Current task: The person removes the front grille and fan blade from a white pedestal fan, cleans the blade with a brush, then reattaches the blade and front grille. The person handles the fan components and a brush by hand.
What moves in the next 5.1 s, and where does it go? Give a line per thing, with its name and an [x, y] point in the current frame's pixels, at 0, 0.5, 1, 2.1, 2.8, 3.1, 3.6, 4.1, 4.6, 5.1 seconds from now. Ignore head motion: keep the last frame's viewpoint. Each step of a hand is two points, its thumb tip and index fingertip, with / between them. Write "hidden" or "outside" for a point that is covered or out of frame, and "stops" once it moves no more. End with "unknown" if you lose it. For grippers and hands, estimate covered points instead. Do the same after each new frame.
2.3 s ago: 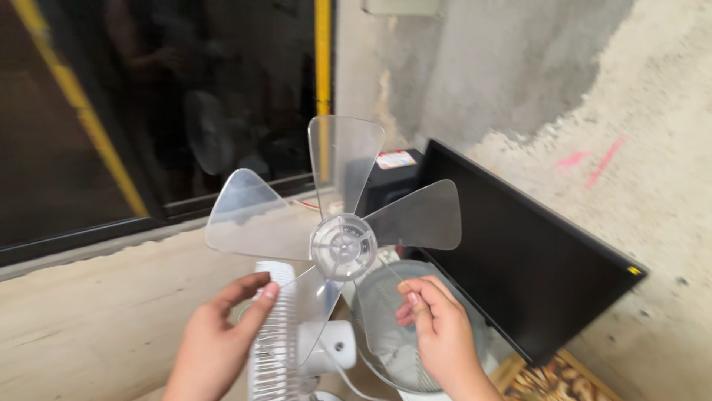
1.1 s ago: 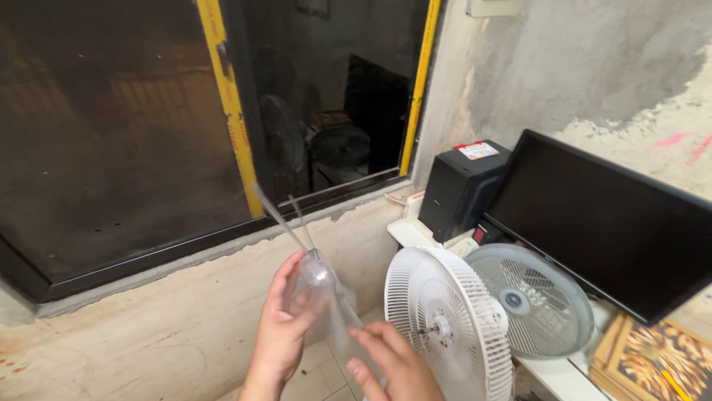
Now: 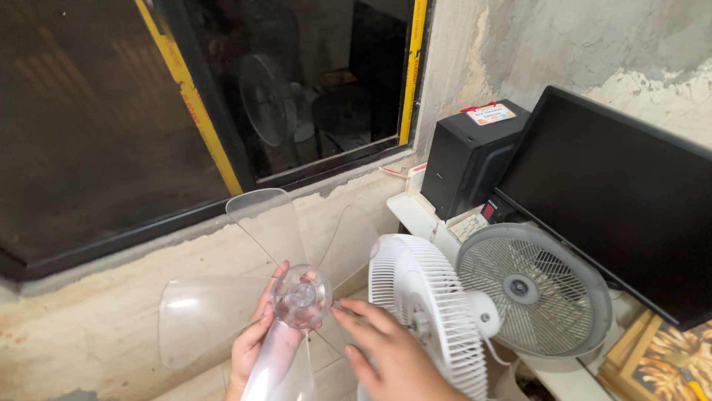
clear plastic fan blade: [300, 296] [279, 271] [307, 259] [353, 252] [293, 258] [248, 296] [232, 314] [229, 308] [220, 328] [214, 347]
small yellow-handled paintbrush: [692, 388] [692, 388] [705, 399] [705, 335] [423, 270] [237, 312] [202, 331] [235, 314] [269, 371] outside
left hand: [269, 307]/[286, 265] [245, 278]/[267, 241] [283, 268]/[287, 226] [338, 262]/[331, 229] [264, 272]/[279, 226] [203, 308]/[235, 255] [183, 323]/[222, 267] [180, 317]/[216, 259] [156, 339]/[206, 270] [142, 371]/[205, 279]
right hand: [354, 349]/[339, 313] [590, 309]/[607, 303] [664, 398]/[689, 385] [703, 352]/[703, 338] [431, 281]/[424, 265] [302, 314]/[282, 293] [291, 342]/[253, 310] [336, 325]/[301, 283] [332, 358]/[340, 340] [318, 393]/[317, 366]

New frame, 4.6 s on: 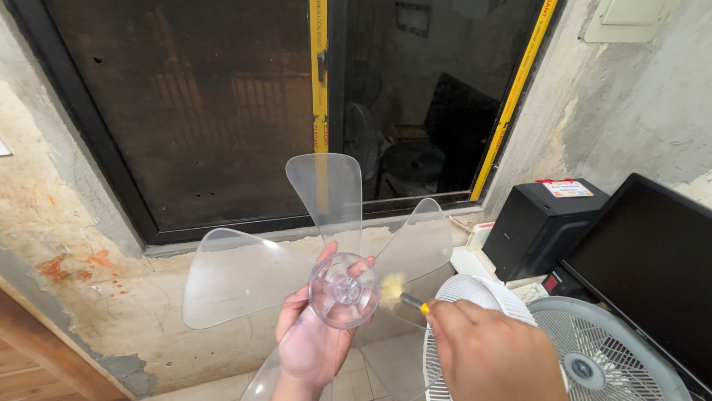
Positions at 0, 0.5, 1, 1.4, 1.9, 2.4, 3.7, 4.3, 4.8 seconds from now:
clear plastic fan blade: [344, 290] [352, 296] [362, 303] [334, 300] [337, 295] [281, 278] [323, 281] [268, 279] [297, 282]
small yellow-handled paintbrush: [418, 304] [416, 323] [363, 336] [352, 328] [345, 328] [403, 302] [332, 317] [403, 286] [352, 333]
left hand: [304, 285]/[337, 246] [313, 297]/[345, 249] [331, 295]/[357, 266] [295, 304]/[323, 263] [303, 302]/[336, 257] [216, 283]/[261, 230] [283, 281]/[322, 239] [205, 274]/[251, 228] [242, 291]/[289, 235]
right hand: [434, 326]/[439, 315] [430, 342]/[430, 324] [387, 357]/[385, 344] [375, 332]/[373, 332] [378, 347]/[367, 336] [425, 321]/[415, 301] [360, 331]/[350, 321] [420, 302]/[415, 285] [380, 354]/[367, 329]

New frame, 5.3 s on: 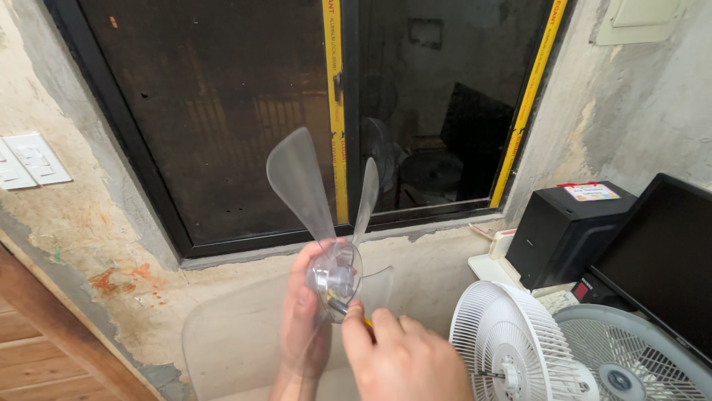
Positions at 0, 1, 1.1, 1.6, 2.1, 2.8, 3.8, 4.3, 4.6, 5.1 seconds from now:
clear plastic fan blade: [334, 277] [321, 297] [331, 298] [361, 310] [348, 301] [349, 298] [358, 287] [341, 284] [340, 276] [357, 277]
small yellow-handled paintbrush: [347, 311] [418, 294] [401, 310] [384, 297] [391, 295] [390, 307] [393, 298] [392, 306] [415, 284] [387, 280]
left hand: [307, 292]/[329, 245] [271, 306]/[308, 251] [285, 307]/[321, 250] [327, 313]/[359, 269] [308, 310]/[349, 263] [308, 316]/[348, 260] [323, 279]/[353, 243] [309, 277]/[336, 240] [306, 269]/[332, 231] [323, 270]/[352, 229]
right hand: [366, 345]/[362, 307] [424, 300]/[427, 296] [421, 319]/[422, 322] [420, 330]/[414, 316] [420, 341]/[404, 305] [409, 344]/[400, 308] [396, 298]/[399, 303] [399, 309]/[399, 310] [422, 292]/[421, 289] [399, 290]/[399, 282]

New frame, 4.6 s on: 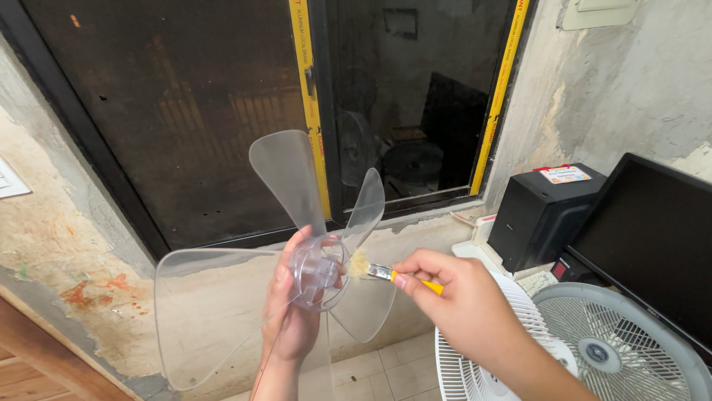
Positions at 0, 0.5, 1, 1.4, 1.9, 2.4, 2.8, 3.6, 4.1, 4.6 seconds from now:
clear plastic fan blade: [318, 273] [335, 273] [348, 284] [349, 283] [352, 282] [335, 282] [350, 289] [337, 281] [321, 280] [318, 294]
small yellow-handled paintbrush: [393, 275] [363, 273] [361, 281] [366, 265] [358, 266] [385, 274] [374, 272] [350, 311] [373, 306] [456, 221]
left hand: [281, 269]/[308, 228] [298, 268]/[328, 225] [317, 276]/[343, 241] [315, 270]/[345, 238] [323, 267]/[351, 237] [300, 263]/[334, 237] [315, 267]/[354, 241] [299, 268]/[331, 238] [275, 268]/[313, 236] [271, 277]/[318, 242]
right hand: [400, 282]/[399, 280] [375, 282]/[375, 275] [371, 283]/[378, 281] [387, 293]/[385, 278] [373, 282]/[377, 274] [403, 282]/[397, 272] [379, 273]/[379, 276] [380, 354]/[362, 317] [392, 323]/[384, 303] [465, 244]/[464, 226]

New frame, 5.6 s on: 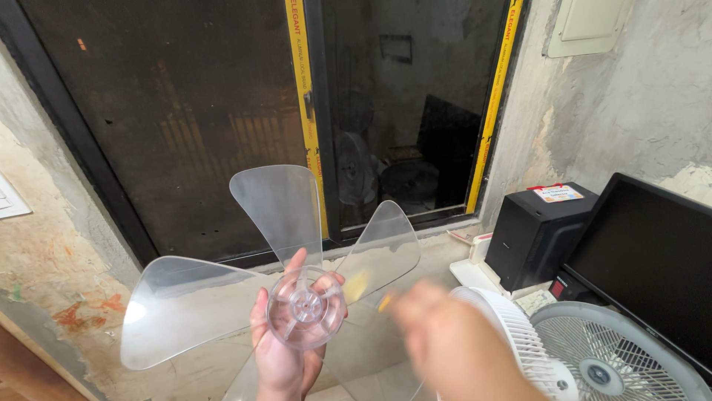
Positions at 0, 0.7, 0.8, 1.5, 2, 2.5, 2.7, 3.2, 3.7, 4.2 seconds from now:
clear plastic fan blade: [306, 306] [307, 298] [314, 299] [331, 299] [347, 304] [339, 300] [332, 291] [331, 291] [330, 294] [333, 297]
small yellow-handled paintbrush: [382, 301] [393, 293] [383, 298] [383, 297] [373, 326] [381, 326] [406, 302] [437, 296] [439, 321] [447, 329]
left hand: [260, 293]/[303, 258] [261, 287]/[300, 249] [268, 288]/[307, 251] [286, 287]/[322, 251] [305, 290]/[341, 256] [303, 290]/[335, 254] [303, 281]/[322, 247] [306, 281]/[321, 258] [301, 282]/[318, 262] [303, 285]/[321, 265]
right hand: [416, 332]/[388, 303] [413, 312]/[403, 295] [410, 323]/[396, 301] [424, 341]/[397, 303] [386, 332]/[391, 341] [387, 331]/[402, 338] [413, 304]/[417, 301] [433, 290]/[414, 288] [435, 305]/[421, 302] [437, 316]/[432, 302]

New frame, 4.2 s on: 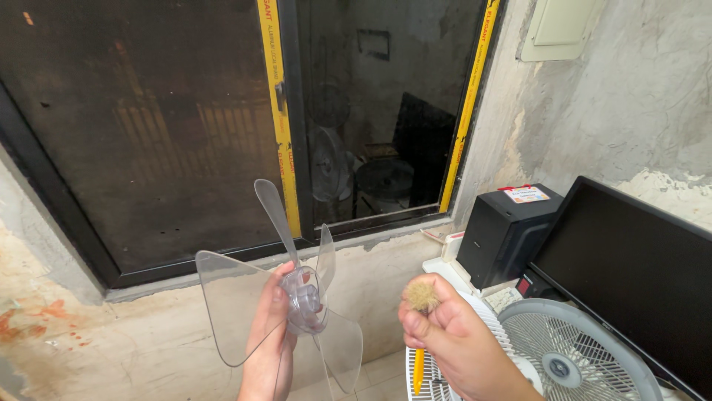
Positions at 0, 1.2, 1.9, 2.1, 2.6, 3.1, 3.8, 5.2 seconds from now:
clear plastic fan blade: [304, 300] [311, 302] [315, 301] [316, 301] [318, 305] [321, 306] [319, 306] [668, 317]
small yellow-handled paintbrush: [421, 332] [421, 358] [426, 360] [426, 343] hidden hidden hidden outside
left hand: [272, 288]/[292, 265] [279, 287]/[302, 267] [283, 288]/[305, 267] [289, 286]/[309, 267] [295, 291]/[310, 271] [307, 295]/[317, 276] [312, 288]/[312, 278] [693, 344]/[700, 314]
right hand: [411, 318]/[406, 304] [437, 273]/[443, 308] [424, 284]/[433, 316] [405, 295]/[408, 328] [419, 282]/[427, 318] [445, 270]/[447, 312] [623, 285]/[630, 324] outside

